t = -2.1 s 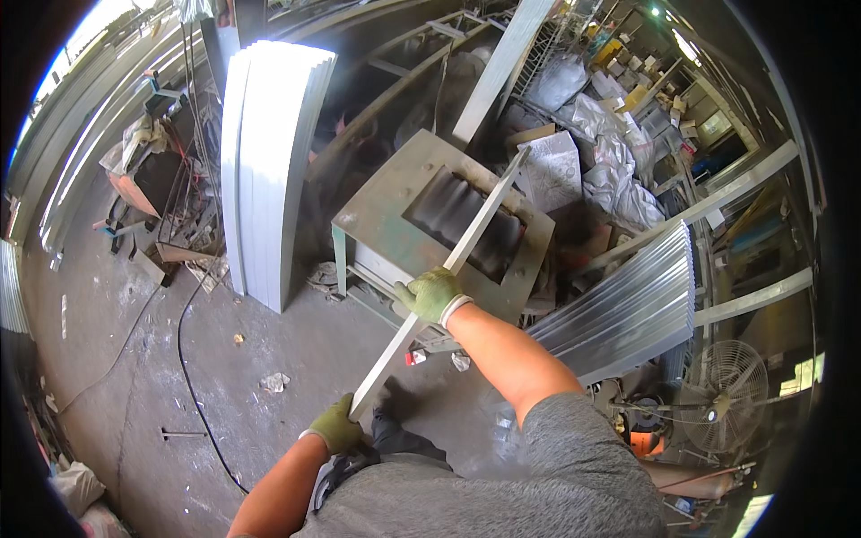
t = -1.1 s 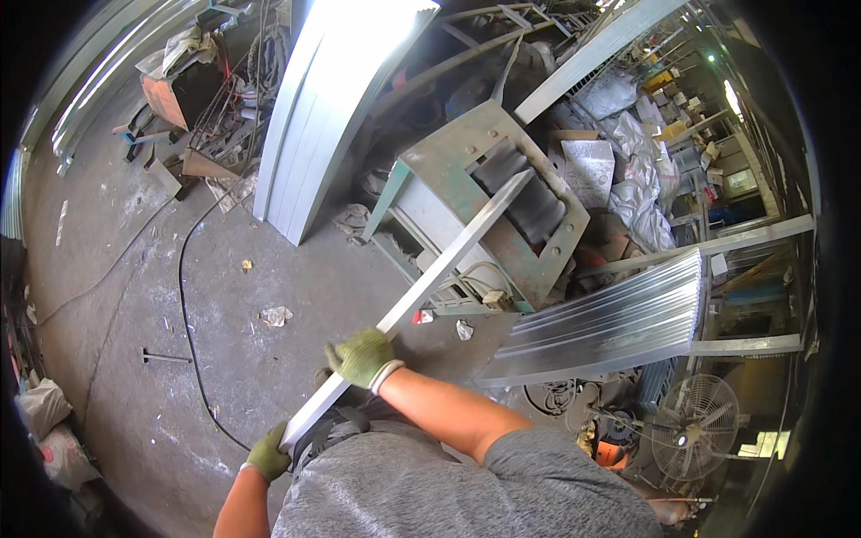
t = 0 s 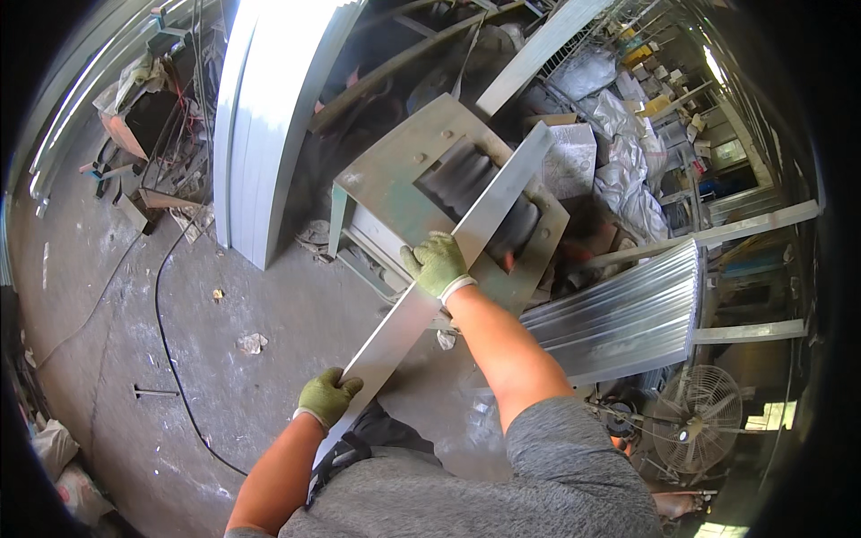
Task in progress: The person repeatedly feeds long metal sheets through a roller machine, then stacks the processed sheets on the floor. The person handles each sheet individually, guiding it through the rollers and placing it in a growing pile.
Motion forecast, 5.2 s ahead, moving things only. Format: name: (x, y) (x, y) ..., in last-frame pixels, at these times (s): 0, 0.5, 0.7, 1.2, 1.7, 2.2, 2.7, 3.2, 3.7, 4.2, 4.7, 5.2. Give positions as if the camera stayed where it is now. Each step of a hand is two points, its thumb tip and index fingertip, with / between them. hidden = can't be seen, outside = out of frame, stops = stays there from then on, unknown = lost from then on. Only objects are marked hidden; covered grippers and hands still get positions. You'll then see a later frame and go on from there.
long flat silver metal bar: (428, 293) (407, 312) (392, 324) (370, 352) (336, 354) (321, 321) (339, 284) (210, 167) (159, 114) (206, 110) (223, 103) (238, 93)
left hand: (358, 381)/(343, 380) (314, 406)/(310, 408) (302, 420)/(299, 423) (275, 449)/(273, 451) (246, 470)/(240, 467) (214, 447)/(204, 447) (296, 373)/(248, 305) (249, 202)/(193, 139) (186, 122)/(162, 95) (221, 125)/(201, 103) (239, 113)/(216, 92) (250, 105)/(225, 86)
right hand: (404, 250)/(417, 259) (363, 295)/(382, 307) (348, 314)/(368, 325) (310, 360)/(329, 367) (315, 362)/(326, 343) (366, 298)/(340, 287) (305, 323)/(299, 313) (325, 319)/(316, 310) (440, 364)/(437, 367) (395, 358)/(398, 356) (392, 360)/(398, 358) (379, 354)/(386, 357)

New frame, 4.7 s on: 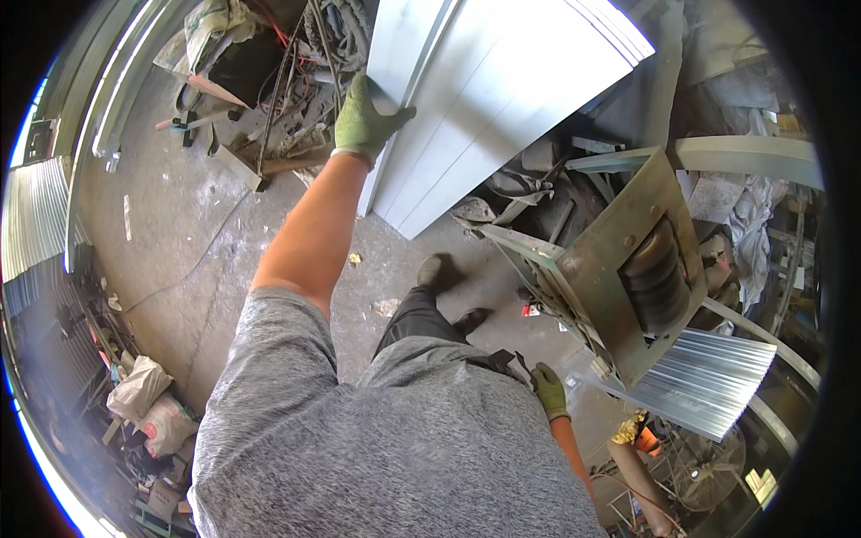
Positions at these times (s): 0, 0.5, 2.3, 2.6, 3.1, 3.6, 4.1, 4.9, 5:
long flat silver metal bar: (386, 94) (401, 73) (376, 123) stops
long flat silver metal bar: hidden hidden (656, 404) (654, 398) (656, 402) (656, 449) (562, 425) (559, 344) (562, 334)
left hand: (413, 110)/(368, 71) (421, 91)/(373, 54) (387, 301)/(364, 279) (371, 313)/(345, 291) (398, 343)/(376, 321) (483, 389)/(479, 357) (423, 392)/(429, 378) (378, 436)/(375, 418) (383, 437)/(376, 420)
right hand: (533, 371)/(536, 365) (526, 369)/(528, 364) (652, 403)/(658, 420) (691, 393)/(692, 412) (688, 400)/(690, 414) (680, 459)/(688, 454) (672, 467)/(676, 441) (600, 351)/(583, 329) (597, 343)/(580, 324)

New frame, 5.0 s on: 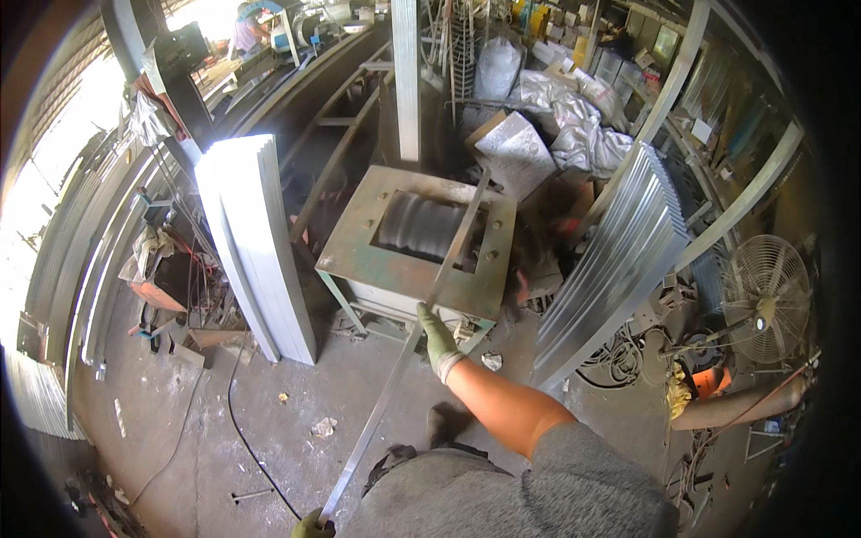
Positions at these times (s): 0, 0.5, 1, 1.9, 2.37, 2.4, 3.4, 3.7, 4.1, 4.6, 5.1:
long flat silver metal bar: (414, 336) (418, 318) (420, 319) (399, 366) (420, 316) (422, 313) (464, 185) (471, 169) (458, 202) (445, 261) (426, 353)
left hand: (332, 522)/(322, 509) (369, 483)/(360, 480) (362, 506)/(356, 494) outside/(323, 528) (364, 482)/(356, 482) (366, 475)/(359, 475) (432, 274)/(418, 283) (443, 254)/(432, 261) (427, 300)/(412, 312) (402, 414)/(394, 419) (375, 515)/(370, 513)
right hand: (419, 307)/(414, 314) (423, 278)/(421, 298) (422, 284)/(420, 302) (381, 377)/(387, 381) (425, 285)/(428, 306) (429, 286)/(429, 308) (510, 407)/(510, 417) (506, 415)/(507, 421) (513, 417)/(515, 425) (461, 358)/(456, 374) (419, 340)/(425, 340)

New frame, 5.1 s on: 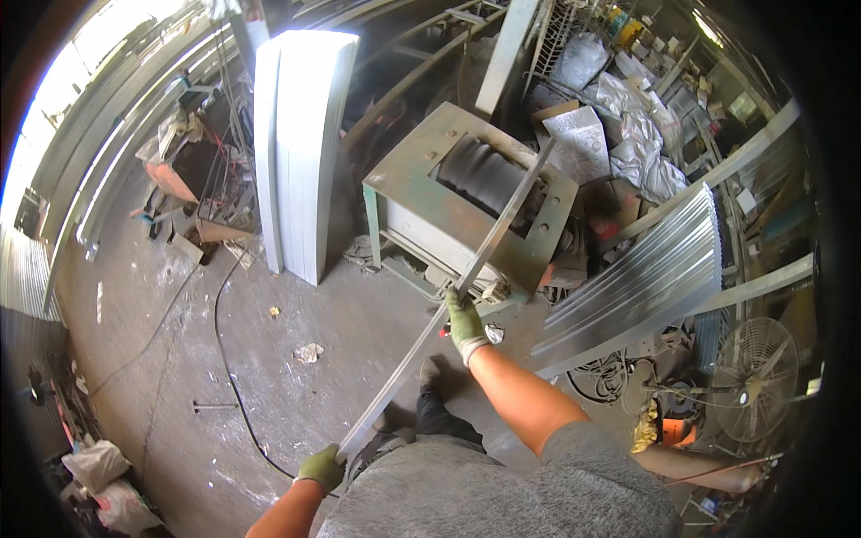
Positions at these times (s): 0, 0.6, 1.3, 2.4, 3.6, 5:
long flat silver metal bar: (448, 304) (427, 335) (460, 244) (439, 285) (392, 354) (512, 158)
left hand: (344, 461)/(339, 456) (317, 488)/(314, 479) (386, 361)/(375, 375) (356, 404)/(346, 417) (297, 476)/(295, 481) (476, 206)/(452, 220)
right hand: (447, 289)/(449, 291) (400, 354)/(421, 333) (469, 195)/(484, 187) (449, 241)/(465, 225) (367, 362)/(390, 339) (484, 198)/(492, 185)

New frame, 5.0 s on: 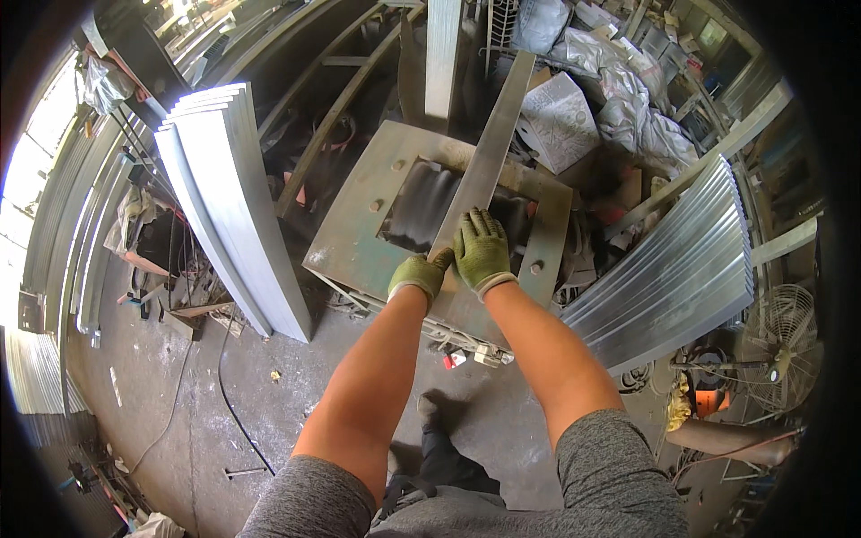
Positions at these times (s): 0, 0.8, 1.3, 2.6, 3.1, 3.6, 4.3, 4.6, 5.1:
long flat silver metal bar: (482, 175) (480, 177) (477, 173) (481, 214) (459, 282) (468, 227) (452, 283) (437, 332) (399, 404)
left hand: (449, 250)/(426, 267) (446, 263)/(426, 279) (438, 261)/(418, 277) (457, 294)/(447, 307) (421, 400)/(412, 406) (427, 339)/(412, 352) (399, 428)/(387, 436) (382, 464)/(372, 467) (343, 522)/(342, 522)
right hand: (457, 237)/(463, 217) (455, 245)/(462, 224) (447, 244)/(455, 224) (478, 209)/(481, 188) (441, 317)/(447, 291) (448, 254)/(453, 230) (440, 287)/(448, 259) (421, 342)/(427, 314) (373, 455)/(378, 429)

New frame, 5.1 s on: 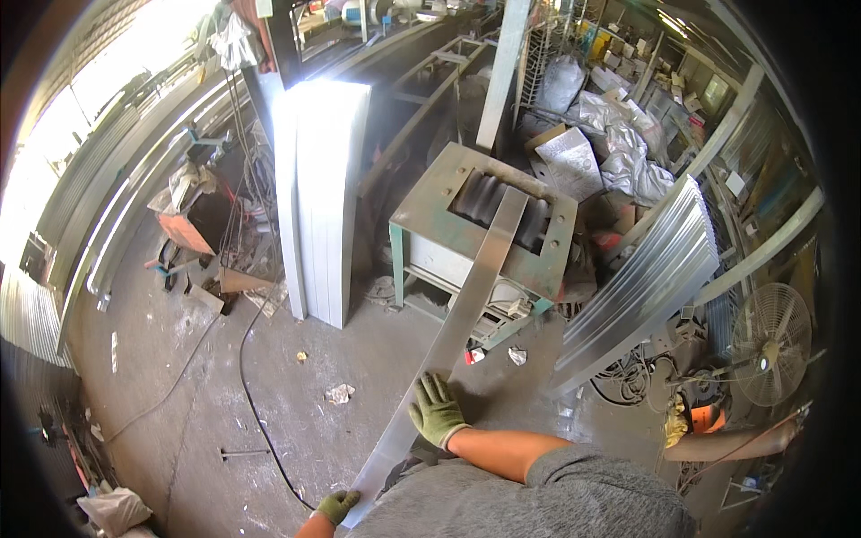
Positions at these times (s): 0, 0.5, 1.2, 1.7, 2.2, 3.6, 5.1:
long flat silver metal bar: (437, 363) (491, 268) (523, 205) (527, 191) (535, 184) (502, 291) (475, 275)
left hand: (360, 492)/(354, 498) (433, 373)/(426, 387) (478, 305)/(472, 299) (493, 265)/(480, 274) (492, 268)/(486, 271) (431, 450)/(422, 442) (403, 417)/(397, 417)
right hand: (412, 404)/(420, 378) (458, 331)/(463, 332) (488, 267)/(492, 274) (506, 300)/(510, 294) (519, 298)/(516, 298) (492, 292)/(511, 283) (456, 261)/(468, 247)

